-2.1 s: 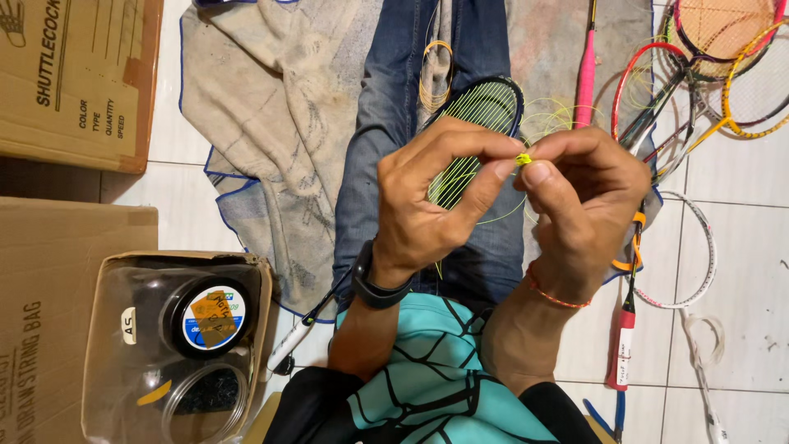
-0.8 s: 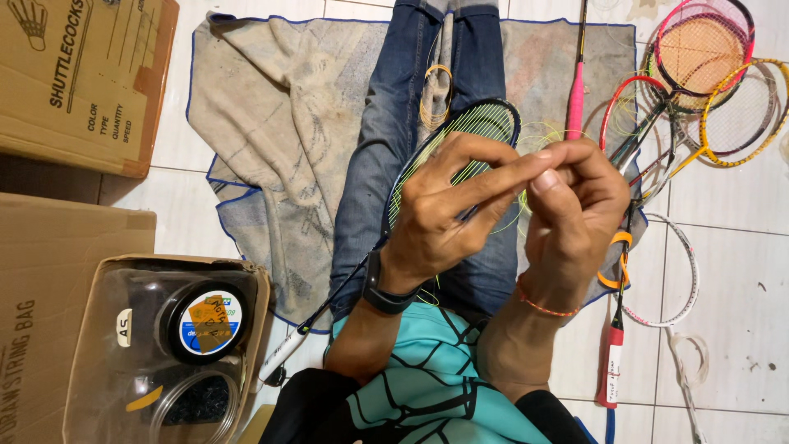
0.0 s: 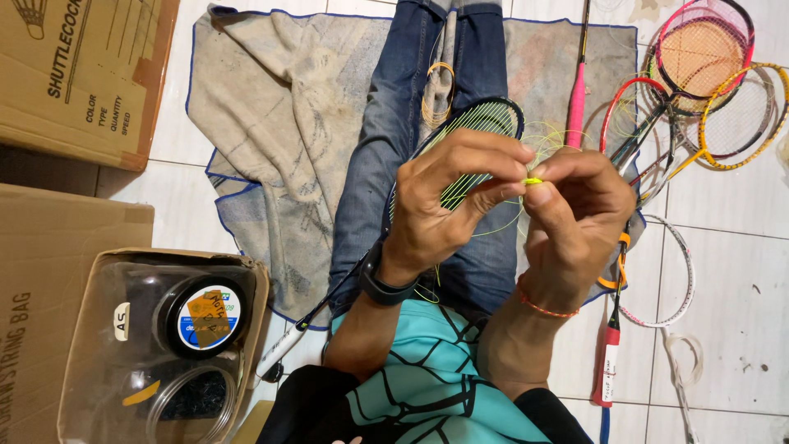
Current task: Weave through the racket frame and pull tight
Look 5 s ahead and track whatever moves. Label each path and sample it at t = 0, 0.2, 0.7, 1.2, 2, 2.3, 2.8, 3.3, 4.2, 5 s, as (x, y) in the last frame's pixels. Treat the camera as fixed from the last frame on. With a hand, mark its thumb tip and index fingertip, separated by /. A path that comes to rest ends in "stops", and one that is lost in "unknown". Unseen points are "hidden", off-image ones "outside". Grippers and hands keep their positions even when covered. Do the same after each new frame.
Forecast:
neon yellow racket string: (531, 181) (540, 179) (538, 186) (537, 185) (526, 189) (530, 200) (528, 205) (518, 201) (521, 178) (505, 174)
left hand: (519, 187)/(520, 172) (518, 180)/(529, 173) (514, 189)/(532, 174) (517, 192)/(530, 175) (511, 177)/(524, 174) (520, 193)/(541, 172) (514, 189)/(539, 179) (507, 177)/(525, 178) (509, 179)/(511, 169) (488, 163)/(497, 163)
right hand: (535, 186)/(544, 179) (539, 181)/(547, 174) (537, 194)/(544, 187) (529, 189)/(537, 186) (537, 180)/(539, 176) (545, 187)/(546, 180) (547, 188)/(543, 181) (534, 190)/(533, 183) (527, 183)/(527, 179) (519, 174)/(508, 167)

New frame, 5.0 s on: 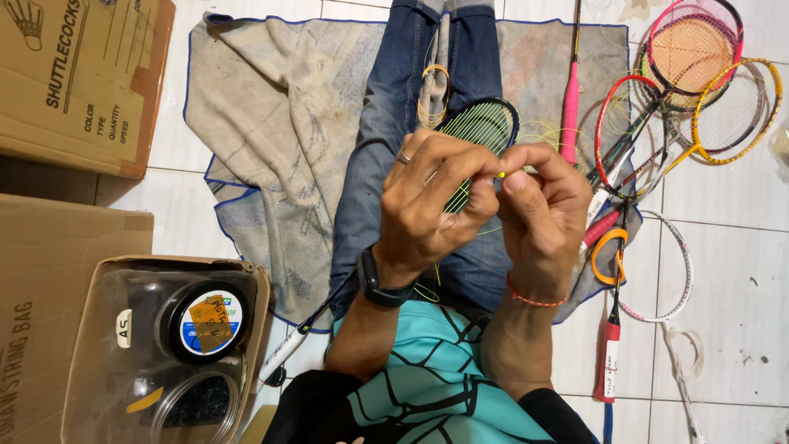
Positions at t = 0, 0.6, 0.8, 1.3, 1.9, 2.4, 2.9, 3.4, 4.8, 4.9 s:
dark blue badminton racket: (466, 138) (466, 138) (466, 138) (466, 138) (466, 138) (466, 138) (466, 138) (466, 138) (487, 162) (524, 143)
neon yellow racket string: (501, 175) (513, 172) (515, 172) (533, 170) (514, 183) (506, 193) (464, 181) (512, 156) (462, 232) (469, 239)
left hand: (484, 165)/(493, 165) (501, 172)/(505, 163) (503, 176)/(504, 166) (517, 174)/(517, 163) (494, 174)/(517, 163) (465, 152)/(483, 148) (436, 145)/(461, 143) (499, 166)/(511, 158) (421, 226)/(404, 247) (444, 214)/(451, 233)
right hand: (514, 175)/(503, 168) (524, 172)/(516, 171) (527, 175)/(523, 172) (543, 173)/(544, 171) (521, 179)/(524, 177) (543, 228)/(539, 243) (470, 198)/(495, 242) (514, 189)/(502, 221) (464, 248)/(466, 225) (513, 229)/(498, 222)

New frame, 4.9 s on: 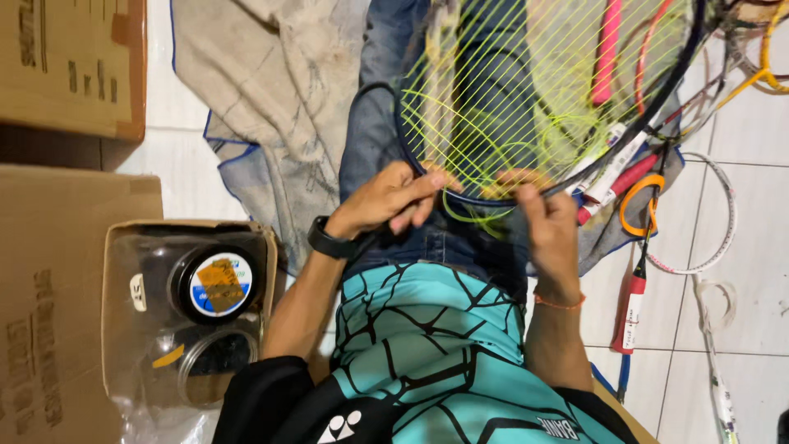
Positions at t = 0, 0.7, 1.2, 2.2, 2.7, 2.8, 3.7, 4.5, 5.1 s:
dark blue badminton racket: (542, 80) outside outside (467, 9) (425, 6) (423, 6) (456, 6) (412, 16) (352, 55)
neon yellow racket string: (475, 197) (548, 147) (555, 122) (538, 197) (515, 146) (515, 142) (492, 184) (516, 144) (479, 189)
left hand: (445, 171)/(454, 191) (474, 116)/(503, 137) (432, 116)/(445, 103) (468, 148)/(489, 144) (451, 132)/(463, 142) (452, 132)/(467, 141) (468, 157)/(485, 143) (451, 173)/(458, 158) (455, 181)/(464, 163)
right hand: (525, 184)/(510, 176) (566, 154)/(541, 187) (668, 190)/(690, 163) (569, 283)/(548, 287) (501, 153)/(499, 154) (504, 147)/(492, 139) (480, 187)/(479, 207) (538, 165)/(518, 195) (483, 192)/(480, 200)

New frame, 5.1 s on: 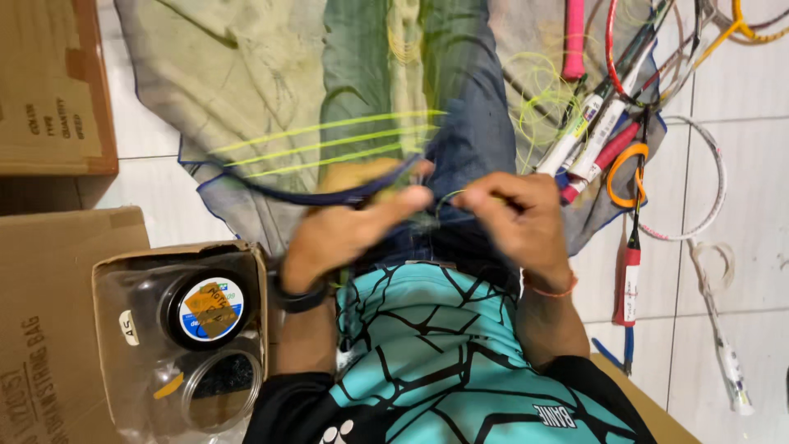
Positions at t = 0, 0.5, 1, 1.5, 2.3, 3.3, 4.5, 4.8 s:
dark blue badminton racket: (296, 80) (166, 65) (94, 80) (301, 46) (125, 99) (109, 105) (377, 89) (162, 95)
neon yellow racket string: (451, 195) (428, 66) (334, 268) (468, 194) (502, 88) (441, 113) (452, 194) (389, 172)
left hand: (423, 192)/(430, 172) (309, 154)/(294, 155) (263, 193)/(273, 191) (399, 215)/(392, 242) (319, 178)/(322, 180) (258, 157)/(236, 155) (369, 157)/(376, 155) (305, 165)/(294, 145)
right hand: (456, 197)/(455, 206) (530, 156)/(529, 175) (659, 162)/(623, 169) (546, 183)/(533, 206) (598, 173)/(595, 193) (711, 171)/(700, 188) (485, 209)/(483, 225) (675, 186)/(668, 189)

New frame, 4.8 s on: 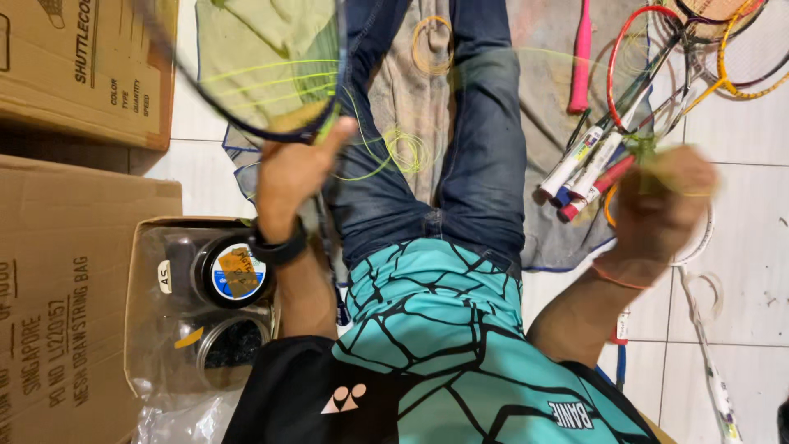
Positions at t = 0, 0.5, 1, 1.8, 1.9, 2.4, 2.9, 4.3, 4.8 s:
dark blue badminton racket: (253, 49) (250, 39) (270, 32) (313, 35) (284, 33) (261, 31) (417, 29) (400, 70) (404, 69)
neon yellow racket string: (413, 146) (422, 140) (480, 146) (492, 139) (492, 131) (487, 106) (482, 177) (499, 143) (486, 152)
left hand: (351, 120)/(341, 109) (350, 113)/(339, 111) (385, 120)/(378, 137) (406, 137)/(380, 166) (388, 130)/(366, 160) (363, 123)/(371, 123) (454, 150)/(462, 145) (423, 180)/(435, 176) (424, 179)/(437, 176)
right hand: (649, 166)/(643, 168) (636, 140)/(623, 156) (645, 153)/(639, 173) (678, 148)/(694, 129) (712, 150)/(728, 124) (733, 136)/(734, 130) (517, 119)/(512, 152) (499, 151)/(485, 149) (486, 156)/(485, 149)

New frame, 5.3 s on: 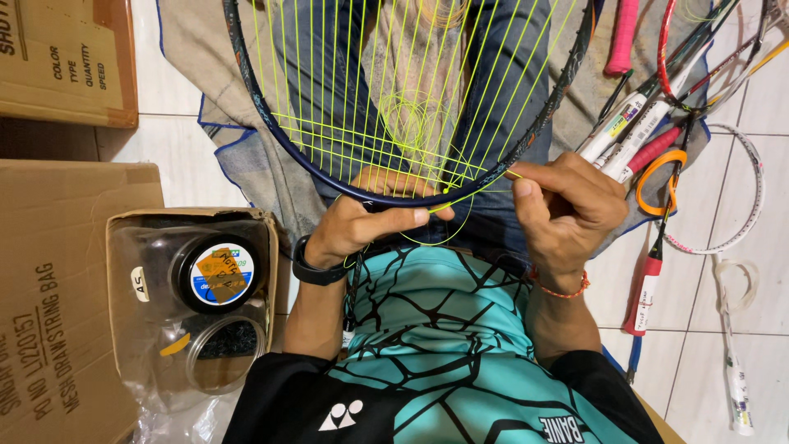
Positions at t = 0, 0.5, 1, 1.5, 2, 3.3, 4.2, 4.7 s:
dark blue badminton racket: (407, 62) (408, 63) (417, 67) (434, 67) (459, 63) (485, 166) (511, 185) (525, 184)
neon yellow racket string: (512, 174) (511, 172) (503, 159) (495, 151) (482, 167) (555, 198) (558, 210) (544, 203)
left hand: (432, 214)/(451, 206) (437, 216)/(455, 205) (441, 218)/(458, 205) (447, 214)/(467, 205) (457, 218)/(473, 212) (447, 265)/(448, 265) (497, 179)/(501, 84) (536, 119)/(582, 85)
right hand: (513, 177)/(509, 168) (511, 172)/(507, 168) (522, 168)/(512, 171) (528, 169)/(519, 178) (529, 173)/(545, 126) (609, 167)/(634, 121) (621, 169)/(642, 139) (598, 142)/(622, 128)

